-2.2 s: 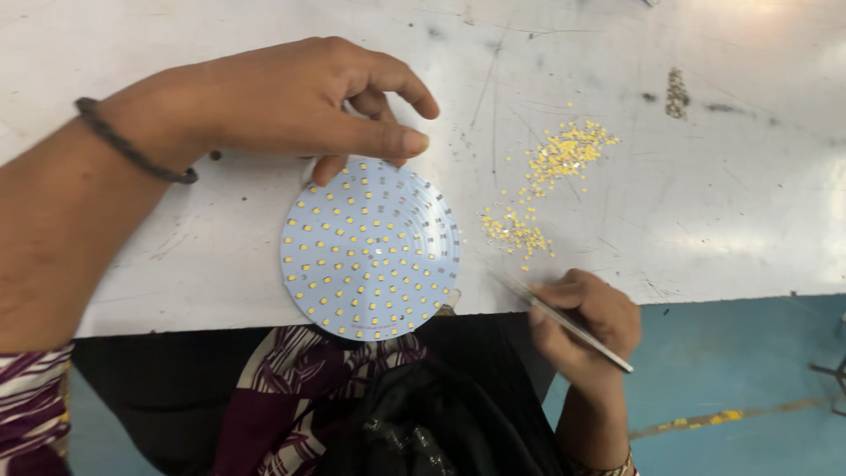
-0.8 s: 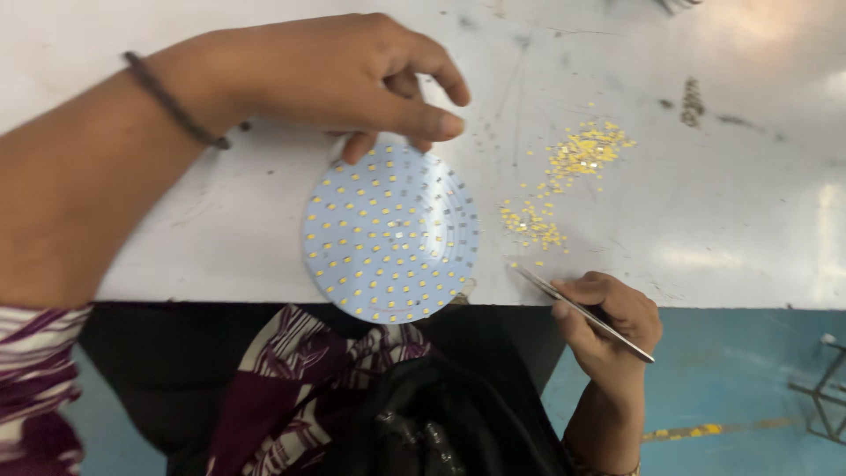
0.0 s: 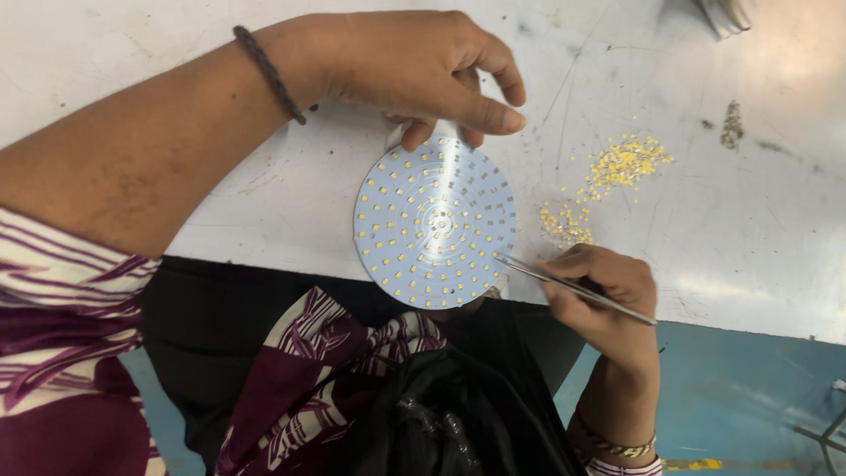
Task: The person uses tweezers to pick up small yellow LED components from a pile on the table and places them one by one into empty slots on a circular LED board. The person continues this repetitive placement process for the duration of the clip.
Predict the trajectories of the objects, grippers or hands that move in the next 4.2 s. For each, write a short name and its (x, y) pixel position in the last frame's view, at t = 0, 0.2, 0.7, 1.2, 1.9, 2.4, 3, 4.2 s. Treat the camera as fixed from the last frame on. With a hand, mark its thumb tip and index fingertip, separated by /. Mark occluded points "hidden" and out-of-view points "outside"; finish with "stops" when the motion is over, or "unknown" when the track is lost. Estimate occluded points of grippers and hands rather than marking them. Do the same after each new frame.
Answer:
round LED board: (435, 222) (435, 222) (435, 222) (395, 204) (450, 184) (447, 190) (467, 205) (458, 230)
metal tweezers: (575, 288) (591, 284) (564, 291) (559, 303) (573, 292) (602, 277) (654, 321) (549, 373)
left hand: (512, 131)/(507, 100) (511, 125)/(500, 91) (277, 316)/(311, 299) (226, 235)/(282, 251) (336, 39)/(345, 81) outside/(486, 26) (520, 19)/(497, 51) (501, 84)/(481, 75)
right hand: (549, 286)/(550, 272) (557, 277)/(563, 265) (538, 287)/(539, 275) (534, 299)/(534, 285) (550, 285)/(551, 270) (586, 264)/(582, 253) (637, 299)/(631, 295) (524, 341)/(539, 342)

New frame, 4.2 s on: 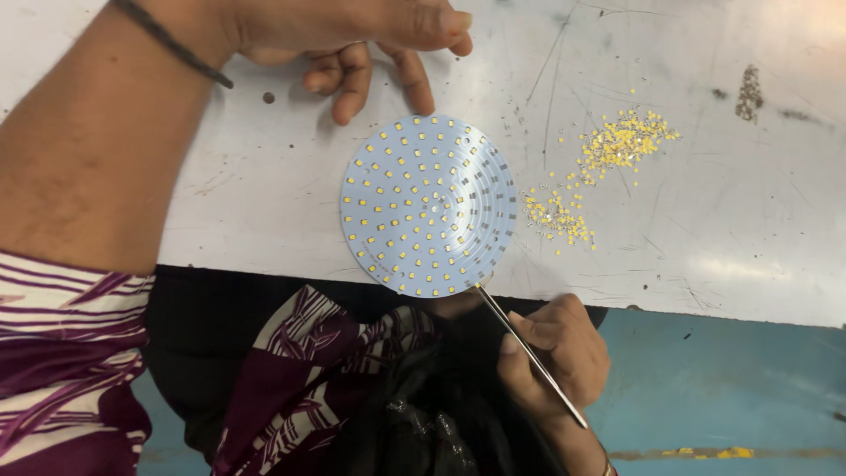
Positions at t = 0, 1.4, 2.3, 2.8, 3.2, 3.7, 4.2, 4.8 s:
metal tweezers: (531, 357) (601, 331) (596, 326) (597, 314) (593, 312) (587, 322) (542, 323) (605, 313)
tiny yellow LED chip: hidden hidden hidden hidden hidden (523, 257) (473, 262) hidden
left hand: (446, 40)/(445, 41) (459, 58)/(446, 45) (442, 61)/(441, 46) (443, 62)/(440, 46) (447, 64)/(442, 47) (446, 62)/(446, 46) (448, 59)/(440, 40) (442, 56)/(447, 53)
right hand: (505, 324)/(521, 325) (579, 305)/(593, 313) (563, 297)/(576, 299) (575, 290)/(588, 291) (572, 288)/(588, 291) (556, 294)/(569, 291) (510, 303)/(524, 295) (584, 288)/(592, 283)

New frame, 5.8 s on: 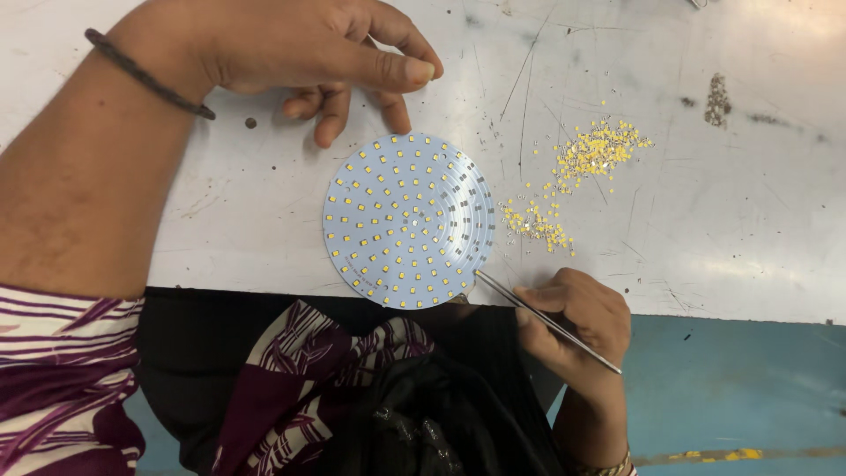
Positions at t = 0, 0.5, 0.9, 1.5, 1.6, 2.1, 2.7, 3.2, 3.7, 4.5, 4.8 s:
metal tweezers: (547, 321) (567, 322) (589, 319) (584, 321) (586, 327) (588, 322) (586, 320) (559, 312) (559, 291) (568, 294) (551, 288)
tiny yellow LED chip: hidden hidden hidden hidden hidden (511, 265) (511, 265) (481, 263) (473, 255) hidden hidden
left hand: (419, 77)/(417, 55) (415, 72)/(425, 65) (418, 74)/(430, 69) (417, 83)/(422, 68) (417, 82)/(421, 66) (415, 84)/(420, 65) (414, 84)/(419, 64) (416, 81)/(417, 63) (417, 82)/(414, 61) (420, 78)/(428, 59) (422, 84)/(419, 65)
right hand: (519, 305)/(533, 296) (548, 294)/(556, 289) (572, 292)/(585, 291) (556, 304)/(570, 295) (557, 308)/(570, 299) (559, 304)/(571, 294) (553, 301)/(566, 293) (527, 299)/(537, 287) (533, 283)/(538, 274) (540, 285)/(544, 277) (515, 282)/(525, 268)

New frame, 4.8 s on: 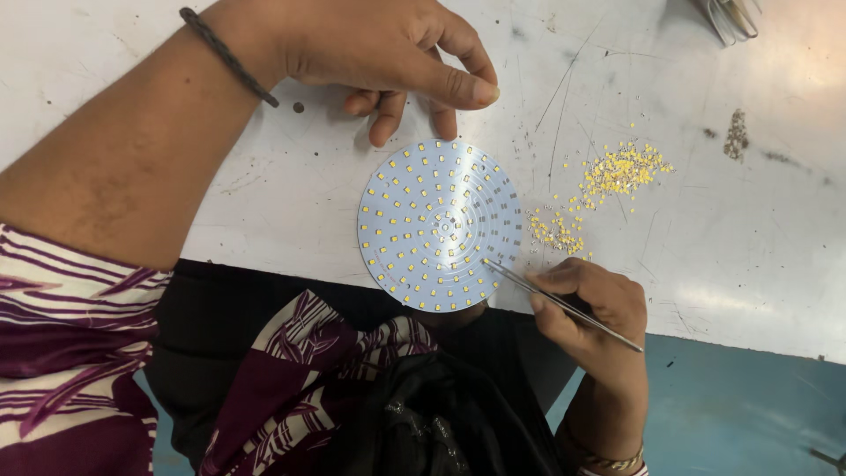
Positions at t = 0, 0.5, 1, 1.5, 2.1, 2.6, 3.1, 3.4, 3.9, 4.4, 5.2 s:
metal tweezers: (564, 305) (559, 309) (552, 296) (559, 297) (603, 336) (595, 337) (595, 336) (582, 321) (585, 322) (648, 309) (618, 344)
tiny yellow LED chip: hidden hidden hidden hidden (532, 280) (532, 280) (529, 280) (503, 278) hidden hidden hidden
left hand: (481, 101)/(467, 80) (483, 98)/(469, 80) (479, 108)/(469, 90) (480, 107)/(473, 92) (486, 109)/(474, 84) (485, 111)/(475, 89) (480, 111)/(473, 86) (480, 106)/(473, 85) (483, 108)/(478, 86) (492, 118)/(481, 94) (488, 123)/(466, 94)
right hand: (530, 297)/(541, 284) (526, 296)/(538, 283) (516, 286)/(531, 274) (529, 286)/(542, 272) (582, 315)/(587, 311) (566, 318)/(579, 312) (565, 319)/(577, 311) (549, 311)/(559, 300) (558, 307)/(566, 295) (624, 286)/(622, 281) (592, 322)/(601, 318)

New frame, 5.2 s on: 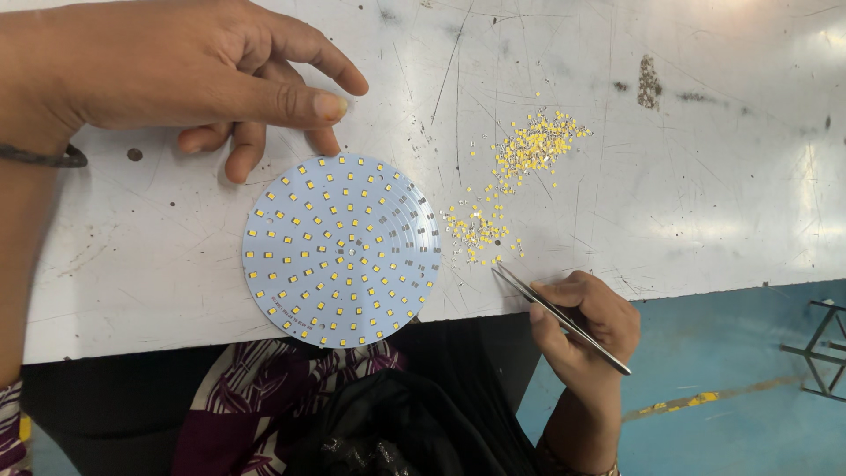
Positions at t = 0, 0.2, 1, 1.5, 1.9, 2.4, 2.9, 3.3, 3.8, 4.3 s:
metal tweezers: (562, 319) (558, 317) (499, 311) (547, 295) (546, 296) (538, 295) (544, 298) (517, 301) (560, 290) (548, 288)
left hand: (352, 118)/(339, 82) (352, 117)/(336, 84) (328, 104)/(329, 71) (336, 109)/(344, 82) (344, 114)/(348, 79) (338, 112)/(347, 78) (339, 114)/(345, 75) (342, 114)/(342, 73) (344, 119)/(355, 83) (348, 123)/(353, 83)
right hand: (533, 301)/(542, 293) (531, 298)/(540, 291) (464, 304)/(473, 288) (514, 280)/(518, 272) (522, 281)/(527, 274) (510, 280)/(517, 271) (510, 283)/(519, 274) (481, 296)/(489, 278) (524, 279)/(531, 269) (517, 278)/(525, 267)

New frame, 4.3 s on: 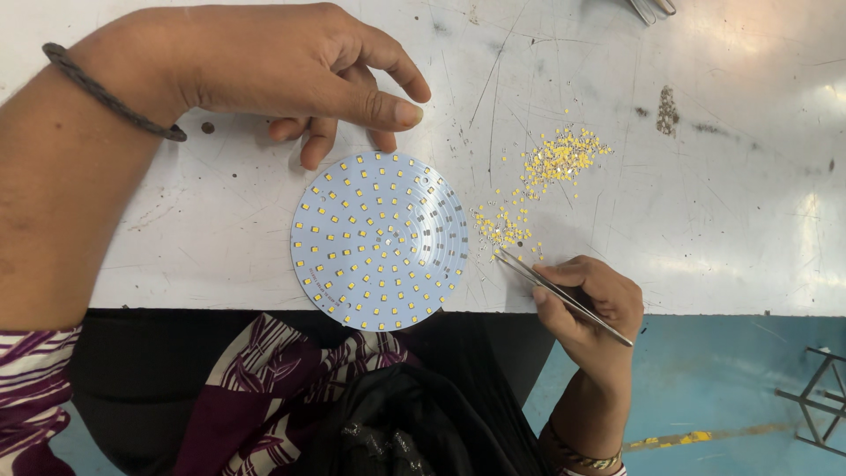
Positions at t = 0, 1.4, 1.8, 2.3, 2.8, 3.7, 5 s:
metal tweezers: (564, 297) (534, 287) (527, 291) (538, 295) (569, 286) (575, 282) (538, 282)
left hand: (409, 123)/(406, 90) (406, 113)/(398, 79) (403, 112)/(397, 80) (403, 108)/(394, 75) (404, 107)/(400, 77) (405, 111)/(410, 81) (403, 110)/(401, 90)
right hand: (536, 286)/(544, 276) (503, 284)/(507, 270) (499, 288)/(503, 275) (504, 289)/(513, 278) (535, 278)/(539, 268) (546, 272)/(550, 262) (503, 275)/(507, 264)

